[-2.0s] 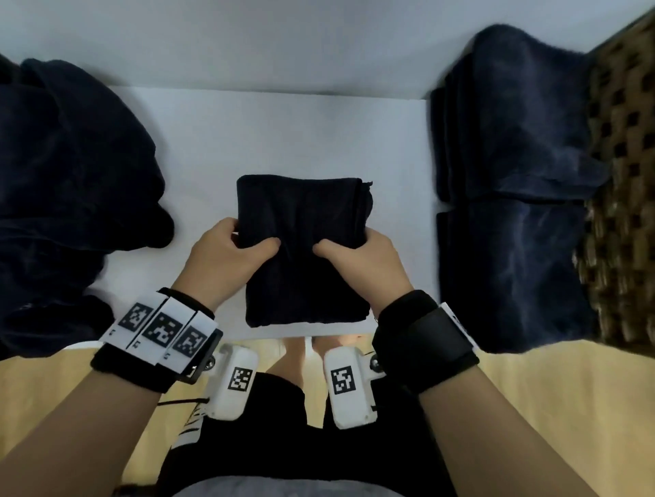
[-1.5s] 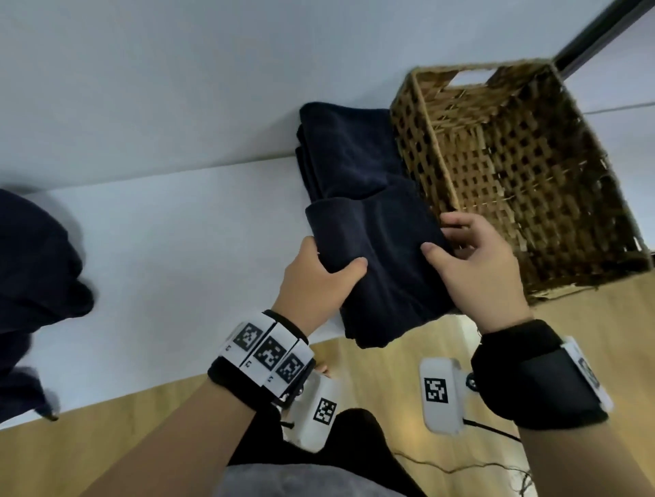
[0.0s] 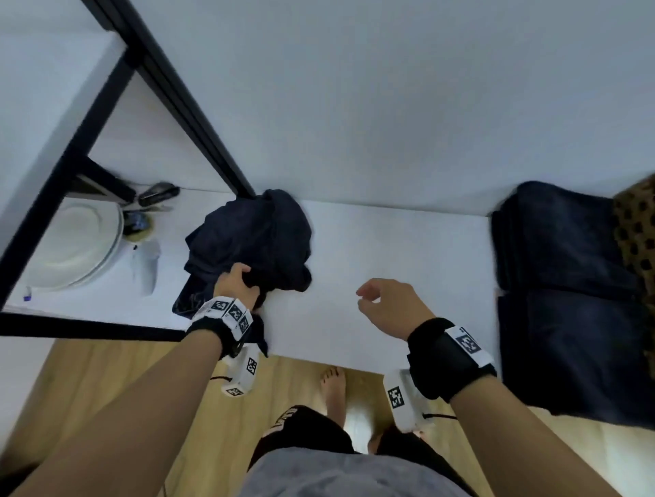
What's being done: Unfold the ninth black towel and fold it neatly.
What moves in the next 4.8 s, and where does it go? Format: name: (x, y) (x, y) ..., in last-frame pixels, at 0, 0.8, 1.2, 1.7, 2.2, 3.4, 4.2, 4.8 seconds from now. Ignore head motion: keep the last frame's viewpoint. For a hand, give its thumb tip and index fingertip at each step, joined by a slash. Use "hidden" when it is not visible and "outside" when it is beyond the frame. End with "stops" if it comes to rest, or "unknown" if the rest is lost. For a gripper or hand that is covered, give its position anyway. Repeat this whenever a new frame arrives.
black towel: (251, 244) (336, 133) outside (462, 125) (371, 247) (411, 348) (365, 312) (363, 326)
left hand: (254, 289)/(246, 272) outside unknown
right hand: (361, 301)/(356, 295) (336, 114)/(358, 44) unknown

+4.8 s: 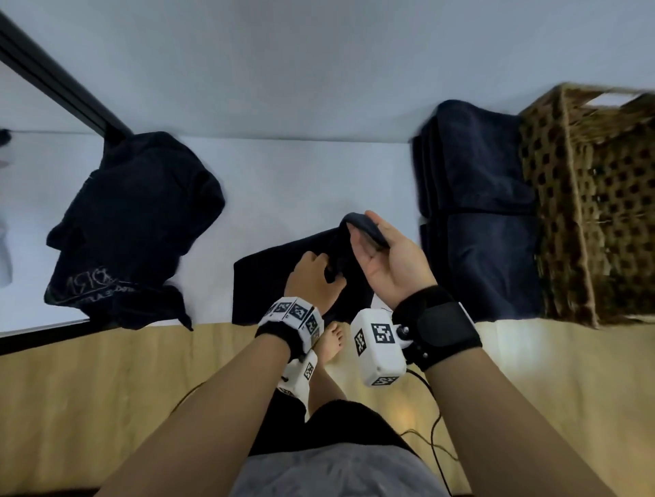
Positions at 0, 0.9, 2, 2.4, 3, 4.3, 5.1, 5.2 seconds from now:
black towel: (297, 272) (305, 240) (306, 227) (309, 227) (309, 243) (313, 248) (307, 231) (308, 232)
left hand: (344, 275)/(331, 273) (296, 231)/(294, 205) (291, 216)/(269, 158) (292, 211)/(270, 160) (241, 322)/(230, 327) (198, 224)/(191, 227) (220, 275)/(219, 267) (218, 294)/(222, 289)
right hand: (377, 224)/(365, 214) (348, 206)/(366, 188) (328, 230)/(340, 178) (372, 303)/(386, 298) (370, 301)/(373, 307) (407, 226)/(403, 224) (378, 288)/(387, 296) (374, 307)/(385, 322)

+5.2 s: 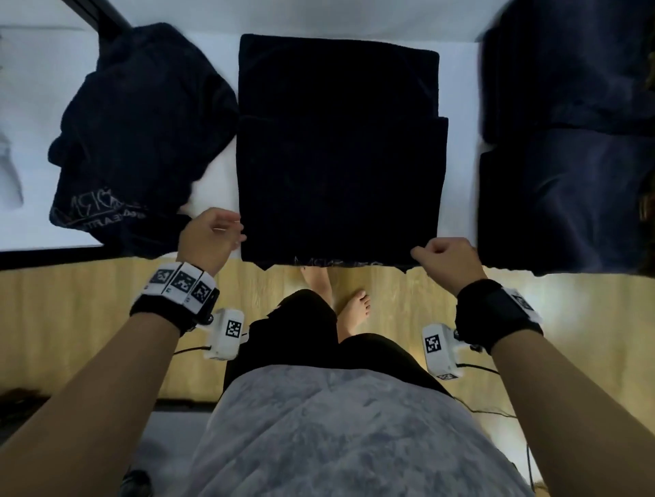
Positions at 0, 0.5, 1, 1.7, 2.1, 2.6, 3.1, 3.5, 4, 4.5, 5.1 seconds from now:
black towel: (341, 156) (340, 172) (347, 191) (350, 154) (344, 122) (338, 109) (341, 119) (342, 114) (359, 120) (425, 48) (491, 30)
left hand: (236, 227)/(240, 221) (268, 269)/(262, 269) (240, 271)/(231, 273) (228, 207)/(222, 202) (216, 109)/(204, 125) (236, 31)/(238, 43) (273, 50)/(264, 48) (264, 54)/(258, 48) (251, 96)/(236, 89) outside unknown
right hand: (414, 251)/(426, 268) (400, 277)/(405, 271) (440, 266)/(443, 257) (445, 204)/(445, 184) (454, 115)/(450, 134) (443, 59)/(439, 73) (423, 55)/(428, 57) (432, 63)/(441, 67) (482, 71)/(502, 73) outside unknown

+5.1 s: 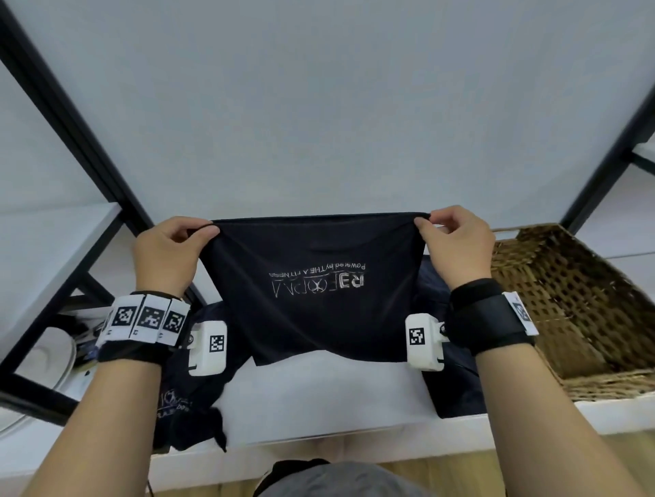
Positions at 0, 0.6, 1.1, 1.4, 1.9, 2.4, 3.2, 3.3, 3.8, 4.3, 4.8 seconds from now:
black towel: (317, 285) (316, 269) (318, 319) (320, 345) (320, 352) (324, 351) (325, 350) (324, 348) (325, 370) (325, 355) (322, 349)
left hand: (213, 225)/(209, 222) (232, 250)/(225, 250) (243, 358)/(239, 355) (256, 383)/(255, 383) (271, 317)/(270, 315) (265, 311)/(263, 314) (287, 341)/(291, 317) (300, 358)/(306, 332) (308, 387)/(308, 373) (291, 359)/(287, 352) (267, 335)/(265, 328)
right hand: (420, 217)/(428, 222) (396, 231)/(391, 224) (391, 325)/(390, 330) (389, 365)/(381, 362) (376, 315)/(381, 311) (380, 303)/(385, 306) (369, 324)/(382, 300) (358, 333)/(365, 304) (350, 398)/(352, 376) (358, 352)/(360, 348) (368, 322)/(373, 317)

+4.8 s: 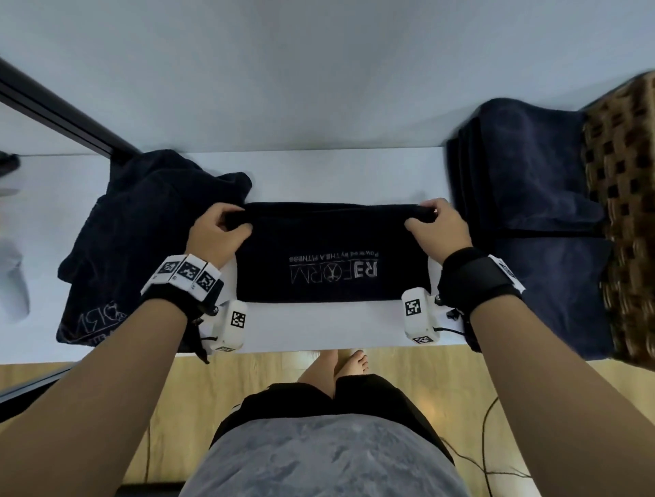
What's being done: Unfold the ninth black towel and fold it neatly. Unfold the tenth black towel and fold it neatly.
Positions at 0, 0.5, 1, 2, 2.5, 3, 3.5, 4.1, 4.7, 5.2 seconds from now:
black towel: (333, 253) (331, 264) (324, 276) (322, 281) (326, 287) (424, 268) (595, 140) (534, 155) (548, 161) (548, 161)
black towel: (143, 236) (143, 236) (143, 236) (143, 236) (143, 236) (143, 236) (143, 236) (143, 236) (143, 236) (161, 235)
left hand: (248, 225)/(244, 212) (269, 272)/(254, 264) (253, 253)/(249, 247) (342, 290)/(344, 276) (310, 293)/(281, 281) (408, 267)/(397, 263) (608, 132)/(556, 116) (530, 168)/(513, 124) (256, 242)/(262, 236) (144, 290)/(136, 275)
right hand: (407, 220)/(415, 210) (413, 268)/(420, 242) (403, 265)/(412, 240) (355, 285)/(358, 281) (351, 290)/(367, 286) (461, 265)/(470, 253) outside (560, 188)/(573, 148) (377, 204)/(379, 224) (246, 250)/(264, 271)

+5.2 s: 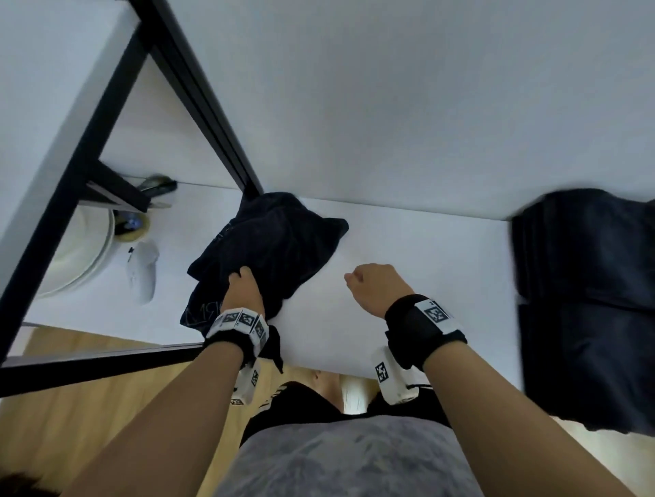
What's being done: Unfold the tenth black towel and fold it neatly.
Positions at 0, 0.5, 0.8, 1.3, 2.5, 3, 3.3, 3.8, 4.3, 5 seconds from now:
black towel: (261, 256) (304, 224) (437, 255) (549, 307) (586, 293) outside (544, 381) (420, 361) (393, 326) (386, 325)
left hand: (252, 295)/(247, 282) (303, 171)/(305, 171) unknown
right hand: (349, 273)/(361, 293) (389, 230)/(386, 208) (554, 192)/(530, 182) outside unknown

